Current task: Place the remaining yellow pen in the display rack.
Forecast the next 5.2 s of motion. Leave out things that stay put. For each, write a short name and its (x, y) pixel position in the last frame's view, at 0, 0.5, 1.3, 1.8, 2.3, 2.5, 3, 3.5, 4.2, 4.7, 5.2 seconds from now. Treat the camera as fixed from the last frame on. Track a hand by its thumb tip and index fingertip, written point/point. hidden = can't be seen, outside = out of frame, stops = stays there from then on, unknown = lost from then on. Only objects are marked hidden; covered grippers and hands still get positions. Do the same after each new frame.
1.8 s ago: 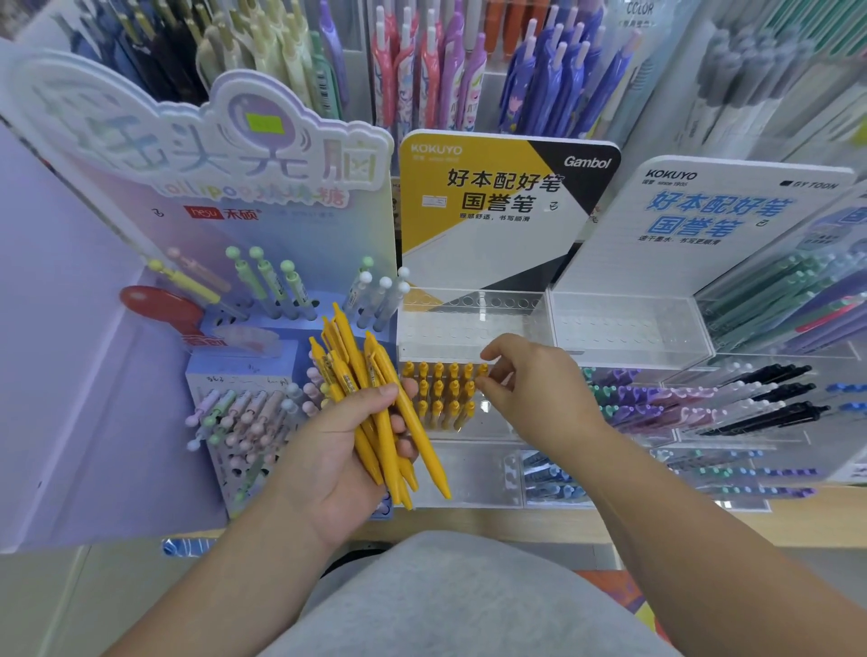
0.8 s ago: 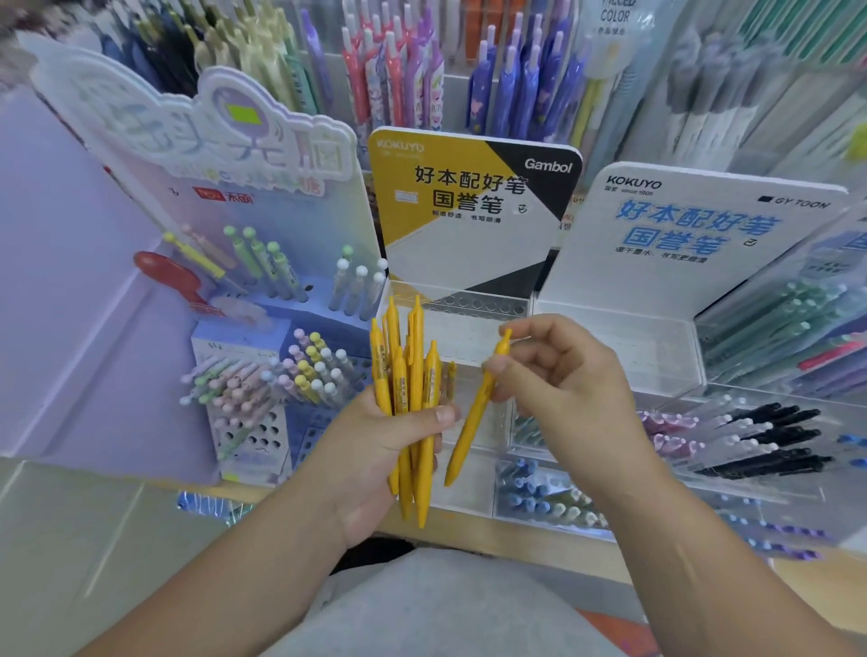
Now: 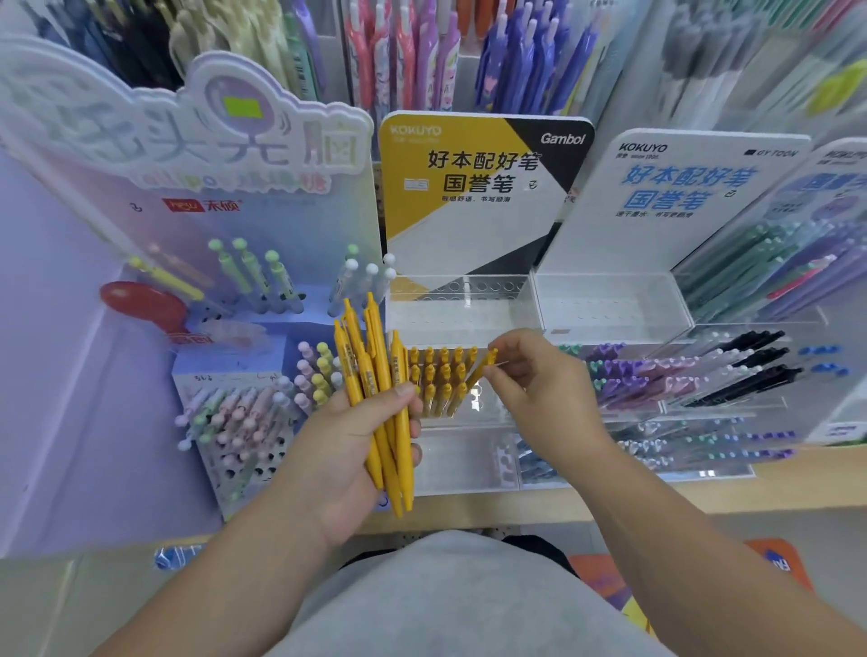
bunch of yellow pens: (378, 402) (382, 401) (407, 393) (389, 403) (383, 409) (382, 408) (382, 403) (380, 400) (425, 395) (401, 388) (394, 390)
yellow pen: hidden (406, 417) (468, 386) (506, 377) (477, 390) (472, 390) (474, 390) (468, 398) hidden hidden hidden
yellow pen: hidden hidden hidden hidden hidden hidden hidden hidden (466, 387) (533, 328) (496, 347)
left hand: (416, 391)/(418, 388) (415, 391)/(421, 385) (446, 387)/(464, 375) (429, 397)/(443, 374) (412, 394)/(435, 379) (412, 396)/(435, 379) (410, 390)/(434, 375) (409, 388)/(432, 370) (471, 420)/(471, 404) (431, 368)/(450, 366) (423, 363)/(440, 364)
right hand: (489, 371)/(490, 357) (475, 381)/(472, 366) (512, 334)/(499, 328) (526, 363)/(527, 349) (479, 387)/(478, 371) (473, 387)/(471, 368) (474, 386)/(475, 372) (468, 397)/(475, 385) (497, 335)/(497, 338) (577, 293)/(577, 296) (505, 335)/(510, 326)

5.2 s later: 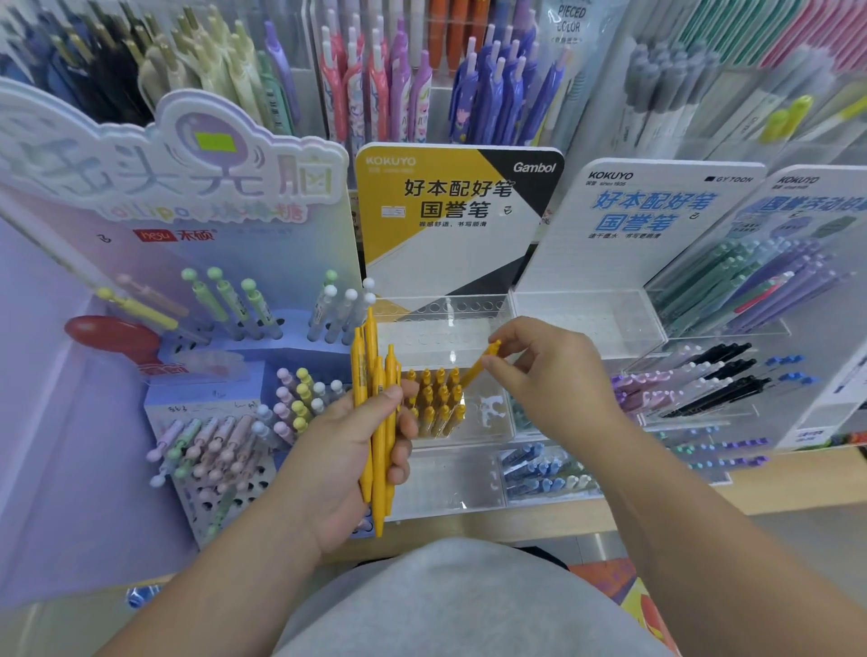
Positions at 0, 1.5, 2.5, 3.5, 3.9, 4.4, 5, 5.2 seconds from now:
bunch of yellow pens: (375, 417) (376, 420) (386, 427) (368, 432) (380, 439) (409, 409) (406, 399) (390, 414)
yellow pen: (477, 368) (461, 384) hidden hidden hidden hidden hidden hidden
yellow pen: hidden hidden (515, 367) (464, 403) (462, 403) hidden hidden hidden
yellow pen: hidden hidden hidden hidden (383, 477) (416, 481) (449, 432) (499, 389)
left hand: (404, 388)/(422, 388) (403, 400)/(417, 400) (421, 407)/(433, 417) (396, 411)/(413, 418) (404, 419)/(424, 427) (456, 444)/(455, 433) (435, 417)/(446, 423) (414, 408)/(430, 429)
right hand: (485, 356)/(490, 347) (470, 368)/(478, 347) (564, 333)/(558, 318) (475, 400)/(472, 380) (466, 403)/(465, 384) (449, 417)/(455, 410) (495, 393)/(493, 370) (552, 373)/(548, 351)

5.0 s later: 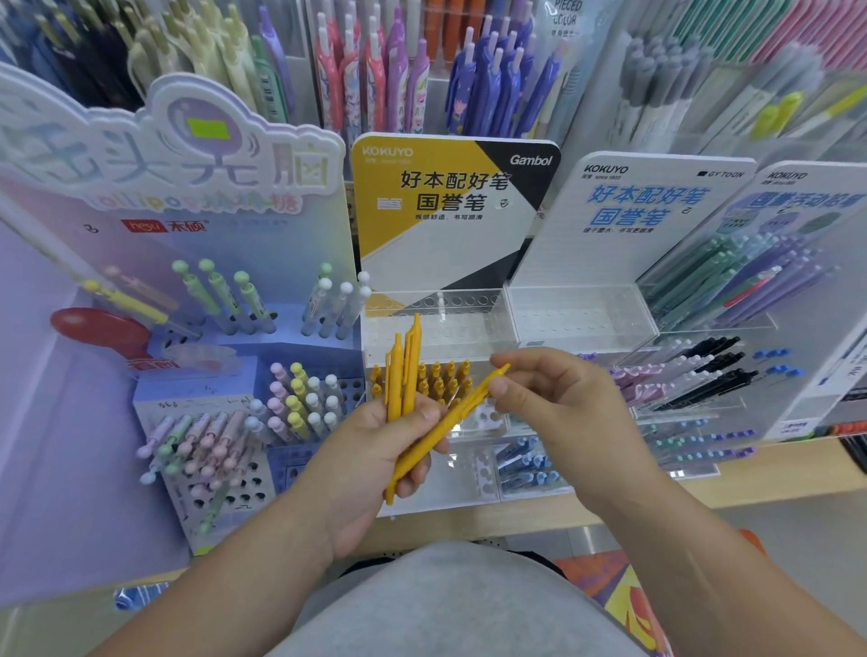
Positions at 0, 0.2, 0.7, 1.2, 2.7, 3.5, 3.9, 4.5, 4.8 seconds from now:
bunch of yellow pens: (402, 393) (387, 408) (380, 407) (384, 407) (393, 421) hidden hidden hidden hidden
yellow pen: (447, 424) (497, 381) (536, 365) (479, 402) (464, 411) stops
yellow pen: hidden hidden hidden hidden (408, 407) (511, 339) (519, 335) (486, 354) (483, 356)
left hand: (432, 411)/(443, 416) (411, 402)/(426, 422) (404, 399)/(422, 418) (398, 389)/(427, 415) (415, 417)/(416, 418) (390, 384)/(417, 398) (368, 379)/(402, 399) (379, 380)/(410, 393) (376, 383)/(407, 397)
right hand: (492, 385)/(490, 363) (549, 365)/(545, 343) (580, 359)/(580, 344) (492, 391)/(490, 378) (474, 396)/(472, 383) (537, 314)/(541, 311) (547, 309)/(551, 306) (489, 342)/(495, 332) (482, 345)/(489, 335)

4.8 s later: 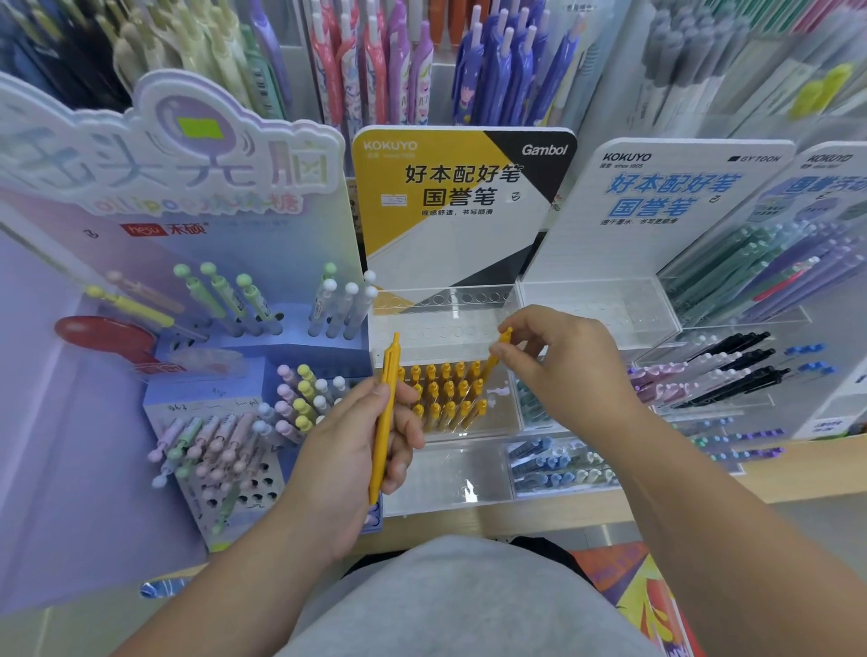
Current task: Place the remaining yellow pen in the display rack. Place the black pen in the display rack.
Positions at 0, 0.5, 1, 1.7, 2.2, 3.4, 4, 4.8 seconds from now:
yellow pen: (494, 356) (487, 372) hidden hidden hidden hidden hidden hidden
yellow pen: (385, 420) (387, 422) (451, 390) (546, 350) (499, 385) (488, 394) hidden hidden
left hand: (384, 387)/(415, 401) (385, 390)/(417, 402) (448, 391)/(473, 407) (454, 374)/(444, 340) (411, 400)/(408, 362) (410, 403)/(407, 362) (661, 463)/(659, 433) outside
right hand: (494, 345)/(501, 335) (484, 372)/(490, 366) (497, 374)/(494, 354) (581, 334)/(586, 316) (517, 374)/(513, 350) (500, 400)/(499, 386) (745, 530)/(754, 509) outside

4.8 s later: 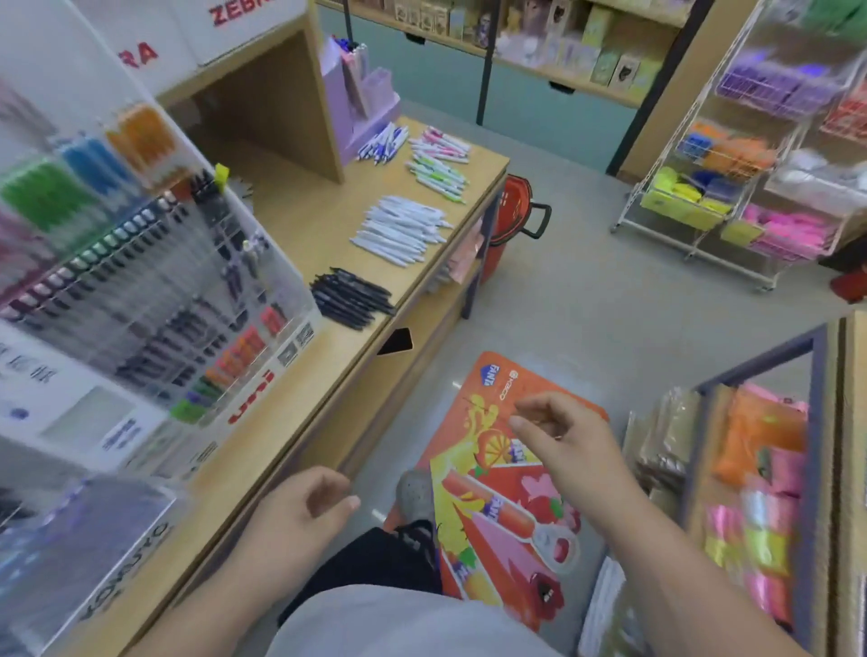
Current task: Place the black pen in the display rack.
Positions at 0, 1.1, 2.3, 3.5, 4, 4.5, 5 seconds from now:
bunch of black pens: (349, 298) (349, 298) (343, 292) (339, 243) (367, 158) (386, 193) (418, 544)
black pen: hidden hidden hidden hidden (368, 130) (392, 176) (306, 447)
left hand: (356, 504)/(351, 499) (356, 185)/(351, 191) (341, 295)/(341, 303) (332, 236)/(335, 243) (371, 150)/(365, 152) (391, 165)/(376, 198) (405, 490)/(392, 518)
right hand: (511, 423)/(514, 413) (424, 163)/(424, 162) (344, 284)/(343, 286) (333, 228)/(331, 231) (368, 133)/(369, 131) (389, 180)/(394, 175) (306, 455)/(306, 449)

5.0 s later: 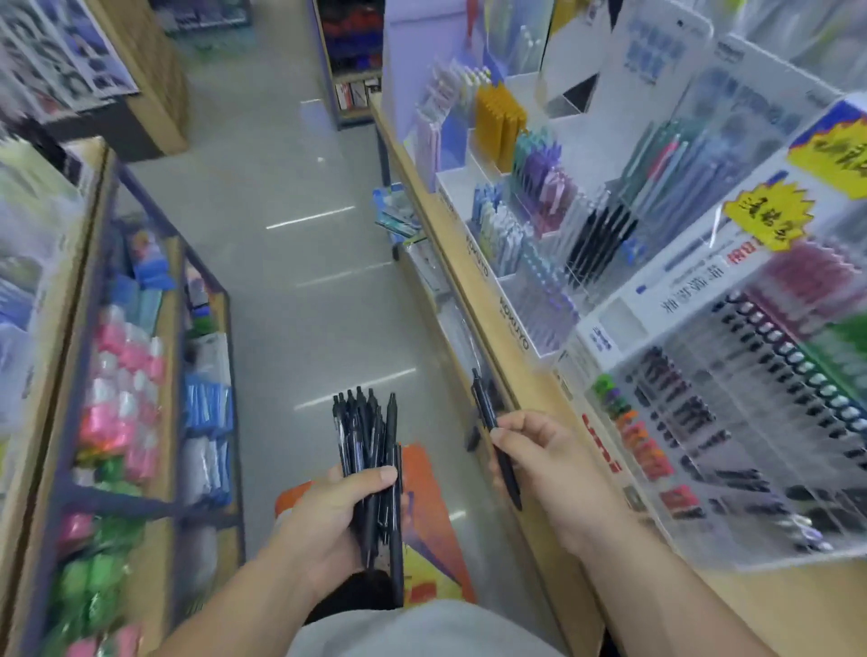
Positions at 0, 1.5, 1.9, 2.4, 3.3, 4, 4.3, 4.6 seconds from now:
bunch of black pens: (370, 474) (441, 15) outside (465, 6) (467, 1) (468, 0) (468, 10) (463, 6)
black pen: (497, 439) (505, 77) (504, 60) (545, 18) (537, 49) (531, 30) stops
black pen: hidden hidden (448, 33) (461, 39) (462, 34) (462, 34) (462, 45) (483, 42)
left hand: (408, 490)/(404, 472) (452, 27)/(457, 46) (466, 10)/(475, 32) (478, 16)/(484, 36) (479, 13)/(485, 31) (481, 18)/(487, 31) (478, 24)/(493, 40) (473, 30)/(489, 32)
right hand: (492, 436)/(495, 437) (508, 66)/(509, 62) (523, 51)/(510, 47) (552, 8)/(558, 6) (538, 43)/(545, 38) (502, 17)/(502, 28) (489, 22)/(483, 35) (509, 23)/(505, 31)

